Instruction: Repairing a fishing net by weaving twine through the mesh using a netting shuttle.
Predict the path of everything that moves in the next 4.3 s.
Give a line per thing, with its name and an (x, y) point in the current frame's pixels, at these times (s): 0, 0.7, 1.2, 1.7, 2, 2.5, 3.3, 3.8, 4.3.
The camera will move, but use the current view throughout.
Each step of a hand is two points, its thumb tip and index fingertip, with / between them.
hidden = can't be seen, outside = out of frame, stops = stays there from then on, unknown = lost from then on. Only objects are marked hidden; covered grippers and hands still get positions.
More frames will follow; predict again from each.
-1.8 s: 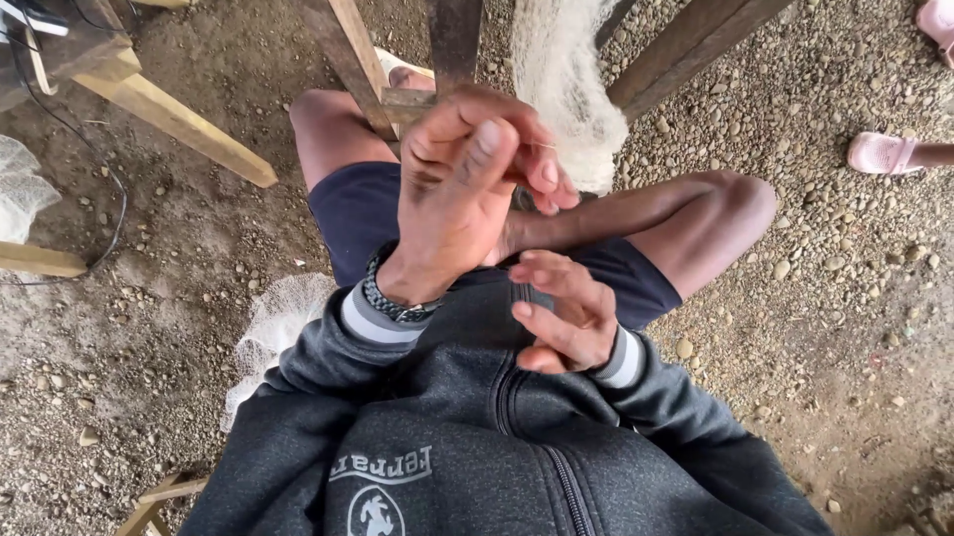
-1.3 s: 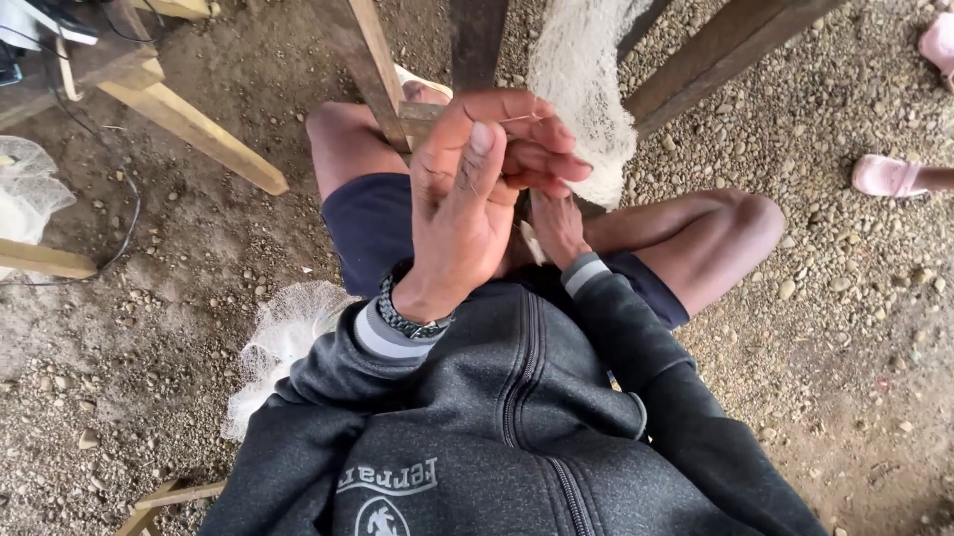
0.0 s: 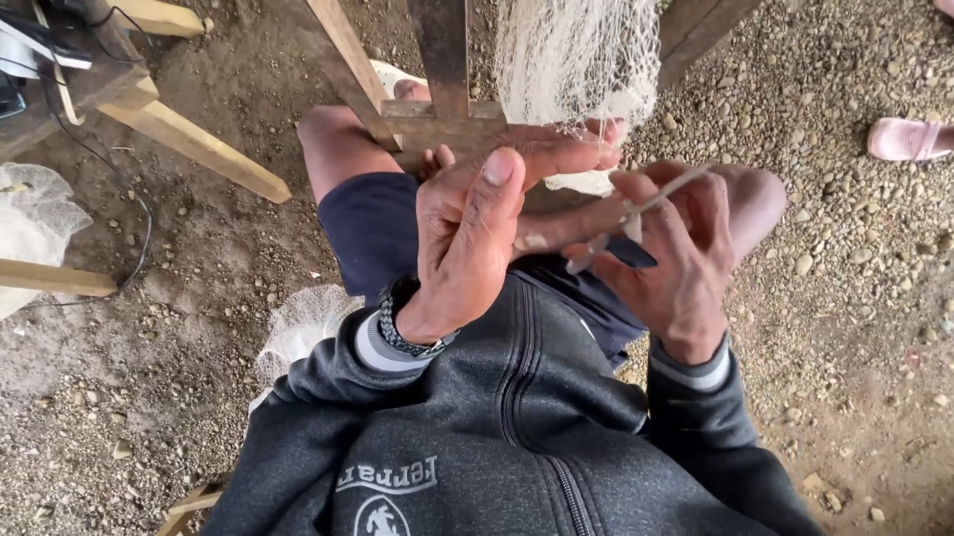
white fishing net: (577, 71) (565, 65) (559, 65) (535, 57) (559, 60) (570, 53) (607, 42) (562, 102) (535, 97)
wooden netting shuttle: hidden hidden hidden hidden hidden hidden hidden (869, 347) (674, 166)
small metal scissors: (632, 216) (590, 178) (584, 170) (568, 254) hidden hidden hidden hidden hidden
left hand: (509, 162)/(598, 159) (506, 176)/(579, 158) (505, 175)/(580, 153) (483, 155)/(539, 121) (561, 208)/(570, 122) (606, 225)/(588, 118) (649, 217)/(634, 110) (535, 166)/(537, 144) (487, 179)/(461, 121)
right hand: (571, 252)/(618, 186) (547, 191)/(604, 137) (539, 191)/(596, 136) (569, 271)/(564, 241) (529, 209)/(542, 208) (556, 226)/(549, 216) (589, 297)/(559, 288) (918, 359)/(882, 304) (595, 148)/(599, 147)

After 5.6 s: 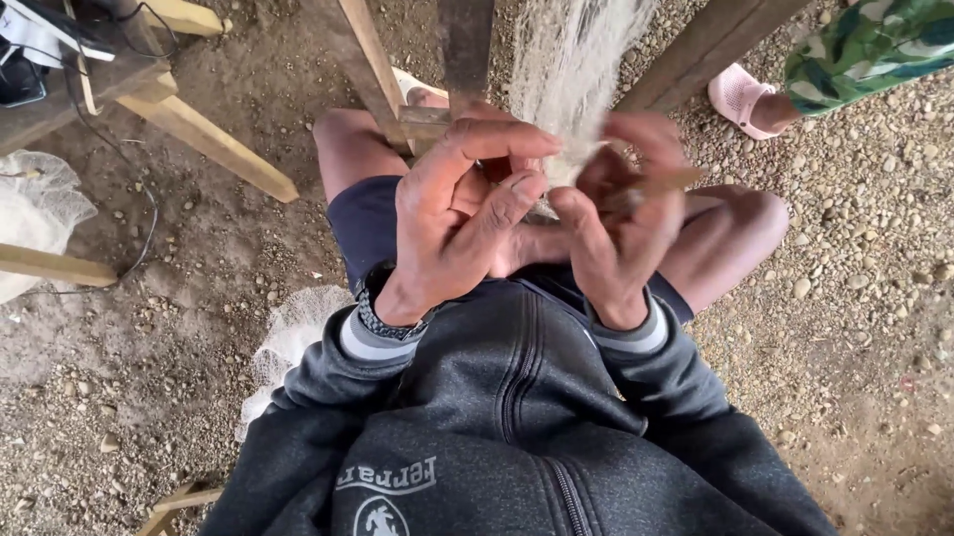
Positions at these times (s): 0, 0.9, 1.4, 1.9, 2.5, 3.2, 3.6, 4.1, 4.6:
white fishing net: (574, 74) (580, 95) (556, 95) (553, 94) (549, 71) (556, 67) (505, 78) (496, 86) (504, 95)
wooden netting shuttle: (653, 186) (727, 196) (689, 161) (676, 125) (669, 99) (674, 133) (783, 260) (786, 355) (733, 362)
left hand: (535, 180)/(540, 144) (507, 156)/(530, 134) (491, 153)/(527, 152) (501, 149)/(535, 151) (493, 140)/(508, 159) (487, 133)/(518, 140) (426, 128)/(446, 127) (420, 133)/(433, 115) (437, 162)/(420, 105)
right hand: (572, 189)/(624, 164) (654, 183)/(645, 191) (604, 178)/(596, 174) (602, 164)/(596, 160) (598, 166)/(591, 156) (720, 92)/(612, 151) (710, 274)/(658, 278) (718, 315)/(670, 277) (721, 368)/(695, 300)

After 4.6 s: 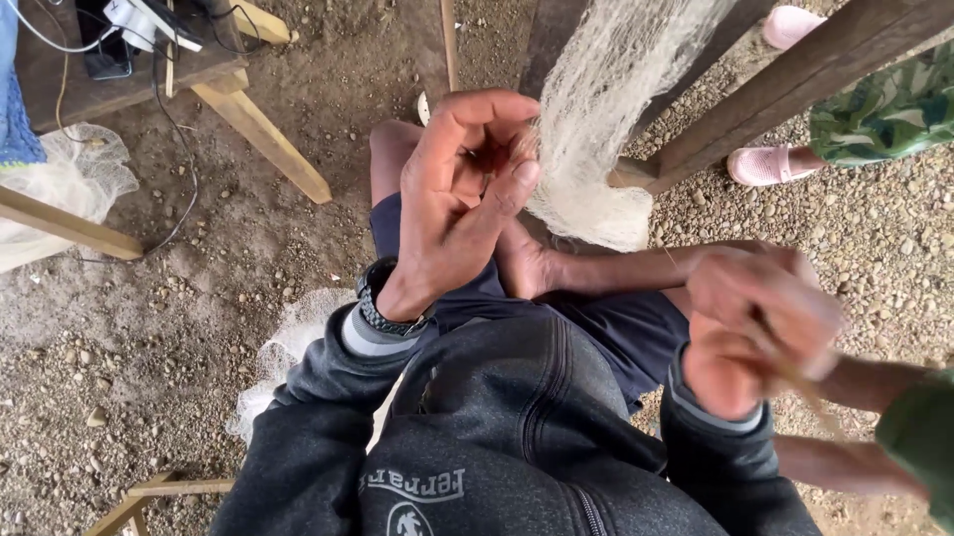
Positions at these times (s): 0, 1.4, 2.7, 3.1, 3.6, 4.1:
wooden netting shuttle: (790, 372) (590, 195) hidden (537, 309) (520, 314) (569, 338)
left hand: (531, 159)/(525, 107) (530, 169)/(528, 115) (556, 169)/(532, 133) (541, 166)/(545, 158) (551, 181)/(550, 166) (561, 175)/(549, 160)
right hand: (781, 374)/(753, 315) (614, 197)/(613, 196) (698, 260)/(693, 224) (521, 314)/(518, 254) (520, 347)/(504, 258) (565, 349)/(541, 281)

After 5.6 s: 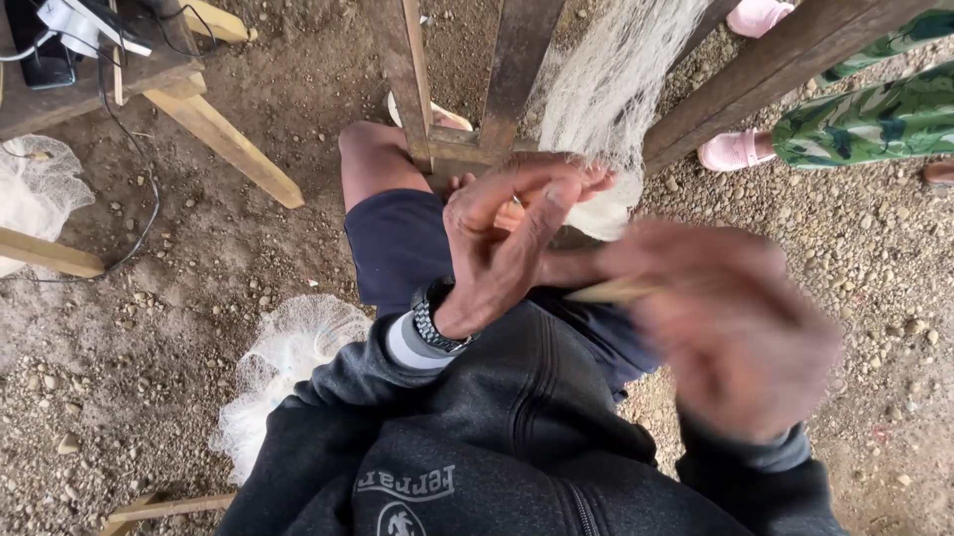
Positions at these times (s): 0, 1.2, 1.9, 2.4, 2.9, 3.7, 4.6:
white fishing net: (608, 89) (598, 100) (604, 108) (606, 110) (618, 112) (603, 118) (604, 111)
wooden netting shuttle: (614, 292) (602, 190) (699, 225) (785, 256) (731, 372) (694, 224) (623, 186)
left hand: (573, 193)/(584, 177) (575, 189)/(582, 168) (602, 189)/(597, 171) (594, 178)/(592, 163) (599, 200)/(593, 178) (573, 191)/(581, 181) (561, 190)/(584, 183)
right hand: (638, 287)/(639, 271) (603, 206)/(628, 178) (759, 237)/(742, 194) (693, 219)/(685, 220) (636, 311)/(637, 291) (721, 194)/(712, 191) (653, 185)/(662, 170)

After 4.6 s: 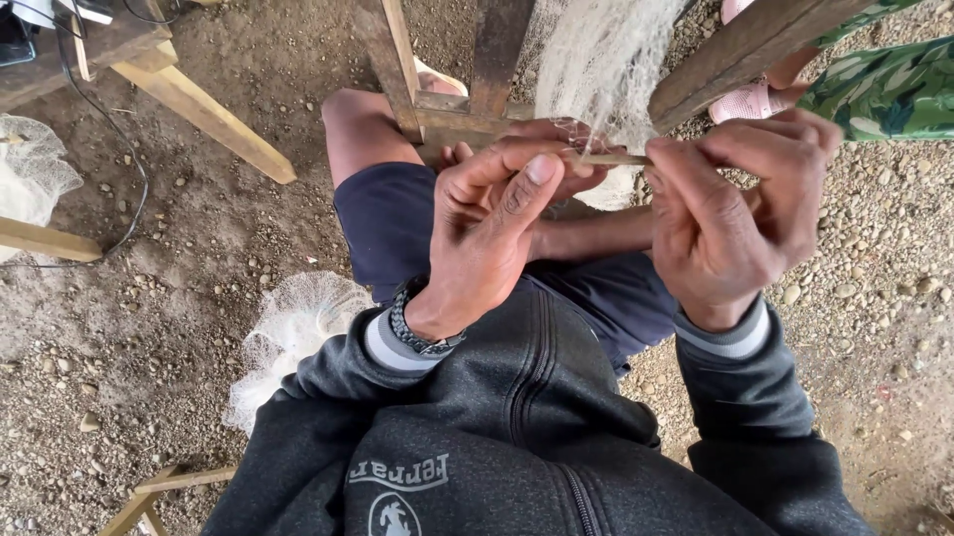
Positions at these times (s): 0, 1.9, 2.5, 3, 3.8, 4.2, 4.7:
white fishing net: (599, 74) (615, 79) (601, 66) (640, 27) (627, 35) (640, 41) (622, 53)
wooden netting shuttle: (623, 159) (797, 270) (638, 151) (578, 149) (698, 286) (644, 337) (778, 184)
left hand: (551, 169)/(578, 160) (569, 140)/(594, 143) (546, 135)/(574, 164) (575, 157)/(598, 135) (602, 147)/(606, 131) (608, 160)/(611, 143) (565, 141)/(582, 139)
right hand: (657, 157)/(667, 140) (807, 212)/(809, 164) (687, 140)/(675, 126) (602, 174)/(617, 118) (648, 265)/(659, 204) (627, 253)/(615, 230) (693, 193)/(682, 175)

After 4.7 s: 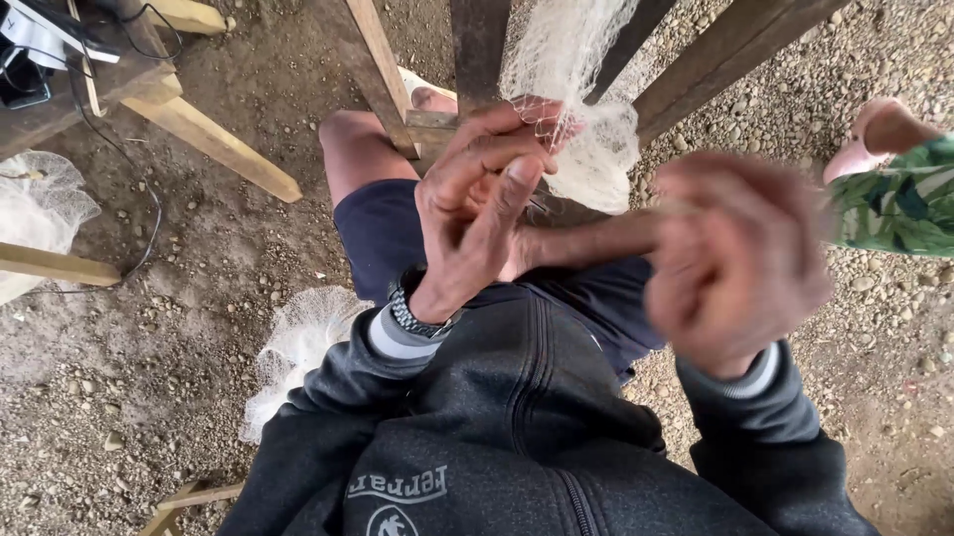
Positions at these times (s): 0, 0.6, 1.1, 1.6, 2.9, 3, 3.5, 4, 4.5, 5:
white fishing net: (578, 77) (556, 82) (583, 71) (574, 60) (572, 79) (580, 74) (581, 85) (568, 99) (554, 109) (536, 110)
wooden netting shuttle: (730, 201) (594, 171) (544, 159) (737, 404) (789, 273) (748, 287) (608, 334) (523, 261) stops
left hand: (529, 164)/(547, 160) (504, 173)/(534, 178) (537, 176)/(559, 152) (532, 168)/(560, 154) (558, 171)/(557, 155) (567, 172)/(560, 153) (564, 180)/(567, 166) (484, 160)/(529, 145) (443, 165)/(508, 158) (390, 151)/(448, 93)
right hand: (651, 211)/(638, 195) (630, 177)/(635, 159) (575, 177)/(572, 132) (781, 282)/(756, 296) outside/(945, 391) (896, 309)/(842, 300) (590, 282)/(579, 254) (537, 360)/(533, 298) (530, 211)/(527, 192) (536, 209)/(537, 186)

